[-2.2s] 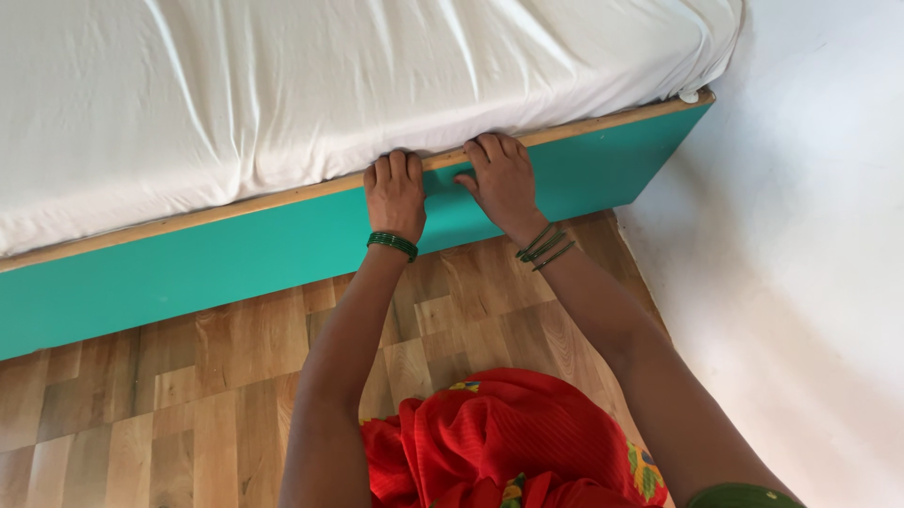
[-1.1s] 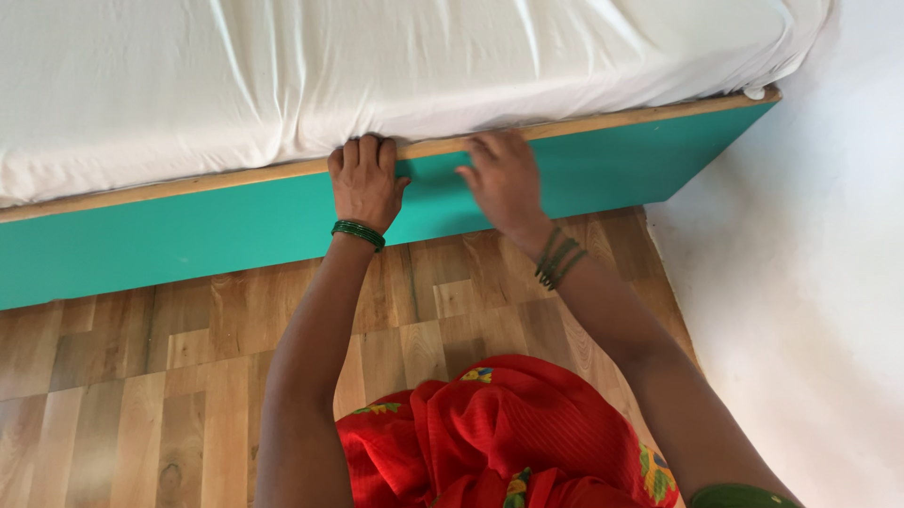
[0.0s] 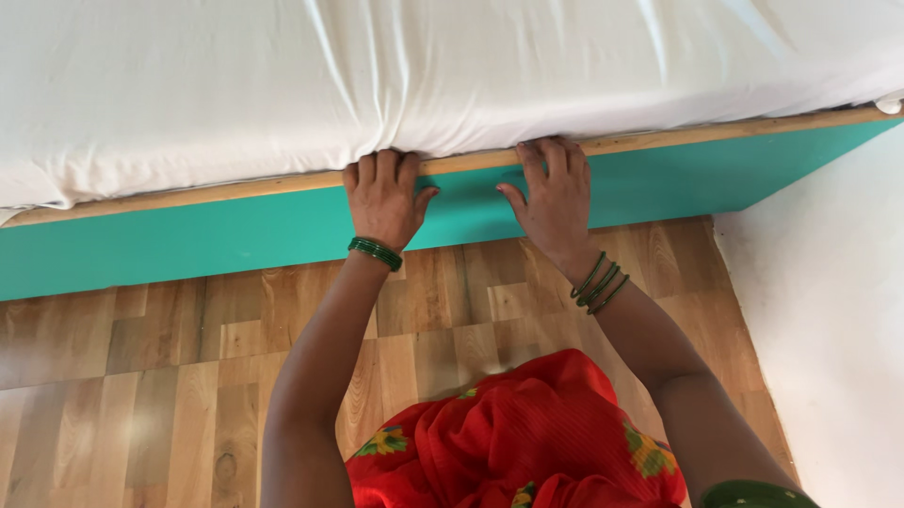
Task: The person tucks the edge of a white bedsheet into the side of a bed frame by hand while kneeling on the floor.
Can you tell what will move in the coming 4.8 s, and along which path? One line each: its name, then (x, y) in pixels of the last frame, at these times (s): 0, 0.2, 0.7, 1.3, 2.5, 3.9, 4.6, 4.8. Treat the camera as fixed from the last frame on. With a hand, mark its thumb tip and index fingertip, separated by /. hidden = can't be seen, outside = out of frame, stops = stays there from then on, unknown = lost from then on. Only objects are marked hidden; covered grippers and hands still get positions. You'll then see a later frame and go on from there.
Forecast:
white bedsheet: (424, 78) (406, 81) (354, 85) (321, 73) (333, 71) (318, 55) (289, 49) (283, 61)
left hand: (433, 191)/(416, 157) (428, 182)/(422, 151) (352, 191)/(334, 164) (358, 192)/(352, 151) (315, 199)/(299, 165) (313, 199)/(296, 177) (268, 141)/(271, 131) (262, 124)/(267, 115)
right hand: (496, 185)/(516, 147) (425, 185)/(437, 152) (435, 163)/(446, 156) (413, 168)/(412, 149) (401, 186)/(412, 160) (341, 194)/(353, 183) (349, 185)/(358, 175) (352, 188)/(354, 167)

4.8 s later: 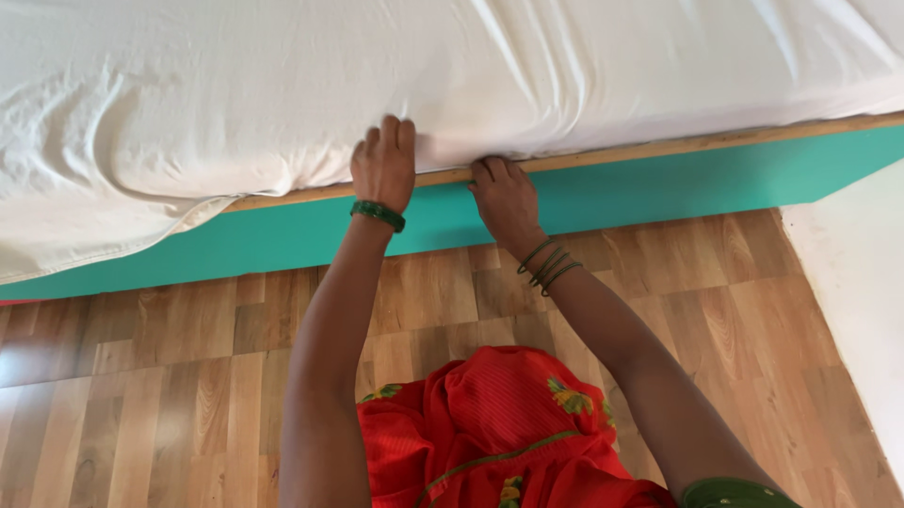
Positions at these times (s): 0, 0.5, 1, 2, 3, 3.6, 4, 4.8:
white bedsheet: (417, 85) (403, 107) (400, 131) (431, 128) (451, 106) (461, 92) (468, 88) (509, 89)
left hand: (397, 139)/(402, 131) (398, 177)/(384, 159) (377, 179)/(378, 186) (390, 203)/(394, 195) (460, 207)/(441, 177) (483, 194)/(465, 168) (485, 204)/(482, 170) (532, 181)/(517, 158)
right hand: (470, 188)/(473, 169) (476, 173)/(486, 164) (488, 170)/(494, 171) (529, 216)/(530, 209) (470, 202)/(491, 170) (528, 195)/(539, 159) (521, 186)/(536, 157) (578, 172)/(604, 139)

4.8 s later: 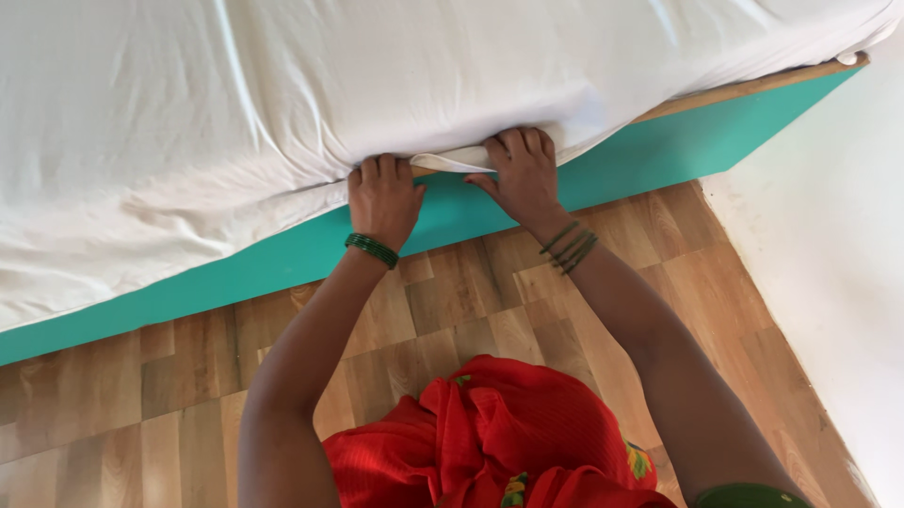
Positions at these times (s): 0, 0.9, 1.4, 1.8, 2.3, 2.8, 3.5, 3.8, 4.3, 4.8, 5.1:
white bedsheet: (381, 92) (418, 72) (426, 76) (417, 75) (422, 71) (416, 75) (377, 92) (349, 103) (297, 119) (245, 122) (231, 122)
left hand: (424, 188)/(403, 166) (469, 181)/(451, 153) (499, 161)/(505, 131) (493, 152)/(492, 133) (520, 161)/(525, 129) (520, 159)/(528, 127) (369, 215)/(357, 185) (375, 213)/(365, 181) (288, 234)/(259, 210) (284, 241)/(265, 210) (236, 261)/(210, 228)
right hand: (467, 176)/(488, 139) (523, 167)/(541, 129) (526, 151)/(543, 125) (545, 153)/(559, 123) (545, 140)/(559, 124) (571, 132)/(587, 113) (502, 184)/(511, 166) (382, 214)/(380, 178) (374, 215)/(382, 184) (283, 258)/(268, 217) (269, 257)/(265, 216)

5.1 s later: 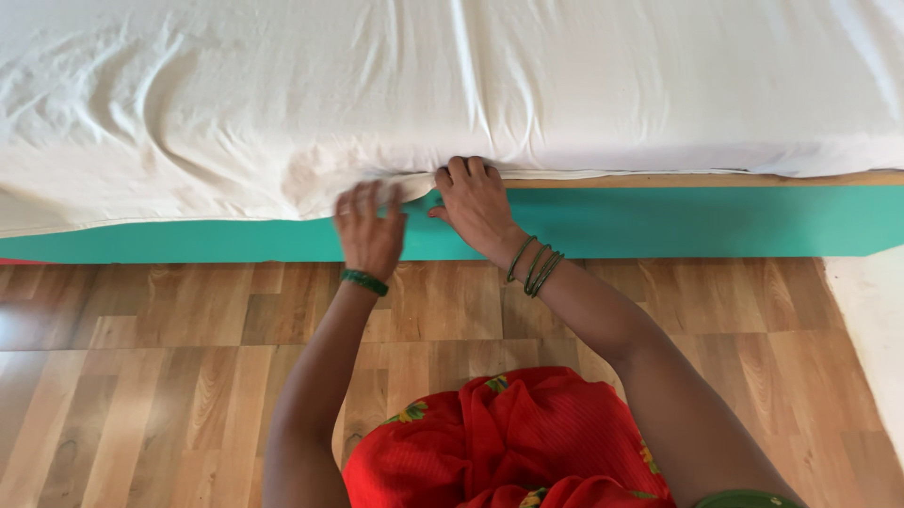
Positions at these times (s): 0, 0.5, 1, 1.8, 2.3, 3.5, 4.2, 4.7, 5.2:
white bedsheet: (438, 93) (419, 98) (407, 102) (396, 104) (392, 109) (360, 118) (379, 104) (338, 97) (310, 121)
left hand: (400, 214)/(393, 181) (374, 210)/(357, 175) (380, 205)/(361, 180) (336, 206)/(314, 179) (334, 207)/(320, 179) (272, 216)/(268, 184) (254, 215)/(269, 197) (262, 219)/(275, 195) (289, 217)/(292, 182)
right hand: (434, 216)/(443, 179) (424, 229)/(428, 182) (395, 215)/(400, 183) (393, 228)/(394, 181) (360, 195)/(353, 180) (321, 205)/(311, 189) (309, 215)/(309, 207) (320, 213)/(318, 202) (339, 211)/(345, 193)

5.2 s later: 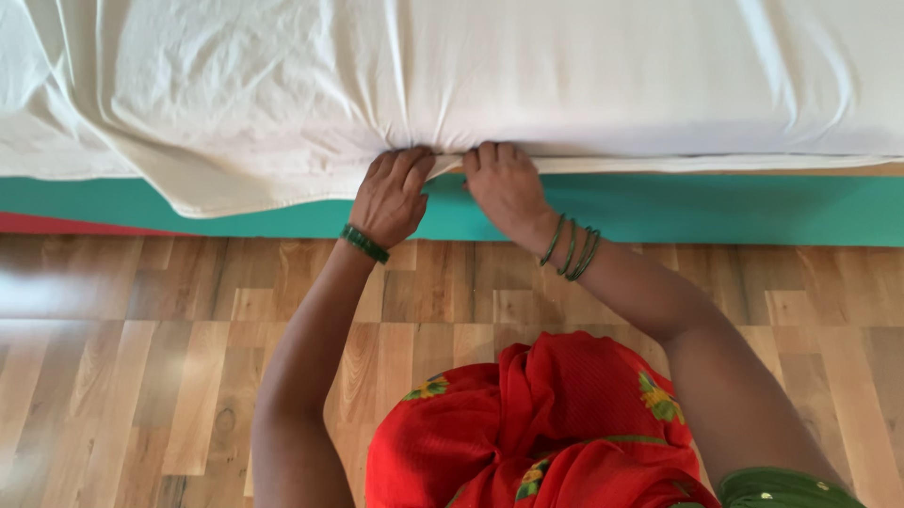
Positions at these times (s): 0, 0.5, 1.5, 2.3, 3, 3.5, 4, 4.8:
white bedsheet: (452, 85) (439, 113) (443, 106) (424, 113) (458, 63) (479, 63) (494, 62) (506, 68)
left hand: (421, 190)/(430, 152) (420, 189)/(411, 157) (394, 202)/(381, 162) (384, 171)/(384, 146) (418, 176)/(415, 151) (421, 183)/(420, 157) (427, 196)/(422, 164) (506, 207)/(507, 164)
right hand: (470, 184)/(480, 165) (493, 196)/(510, 170) (443, 186)/(447, 166) (427, 184)/(420, 149) (451, 167)/(450, 155) (456, 175)/(455, 163) (463, 183)/(461, 173) (544, 182)/(556, 164)

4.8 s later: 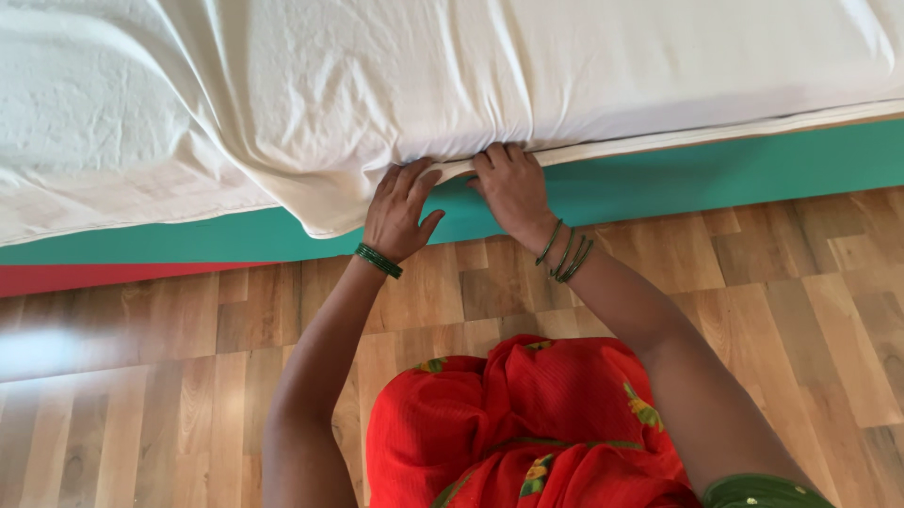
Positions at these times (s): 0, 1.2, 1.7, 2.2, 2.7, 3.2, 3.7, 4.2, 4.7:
white bedsheet: (424, 85) (418, 86) (413, 92) (406, 96) (401, 92) (397, 108) (399, 108) (397, 113) (383, 100)
left hand: (439, 211)/(434, 171) (412, 206)/(405, 173) (399, 193)/(388, 163) (396, 189)/(385, 162) (317, 188)/(318, 168) (270, 208)/(280, 203) (267, 153)/(261, 165) (218, 179)/(230, 193) (360, 178)/(336, 159)
right hand: (471, 186)/(479, 168) (441, 176)/(437, 168) (439, 190)/(434, 161) (406, 176)/(400, 166) (411, 172)/(407, 166) (415, 170)/(410, 157) (418, 172)/(414, 162) (423, 171)/(419, 161) (425, 172)/(422, 160)

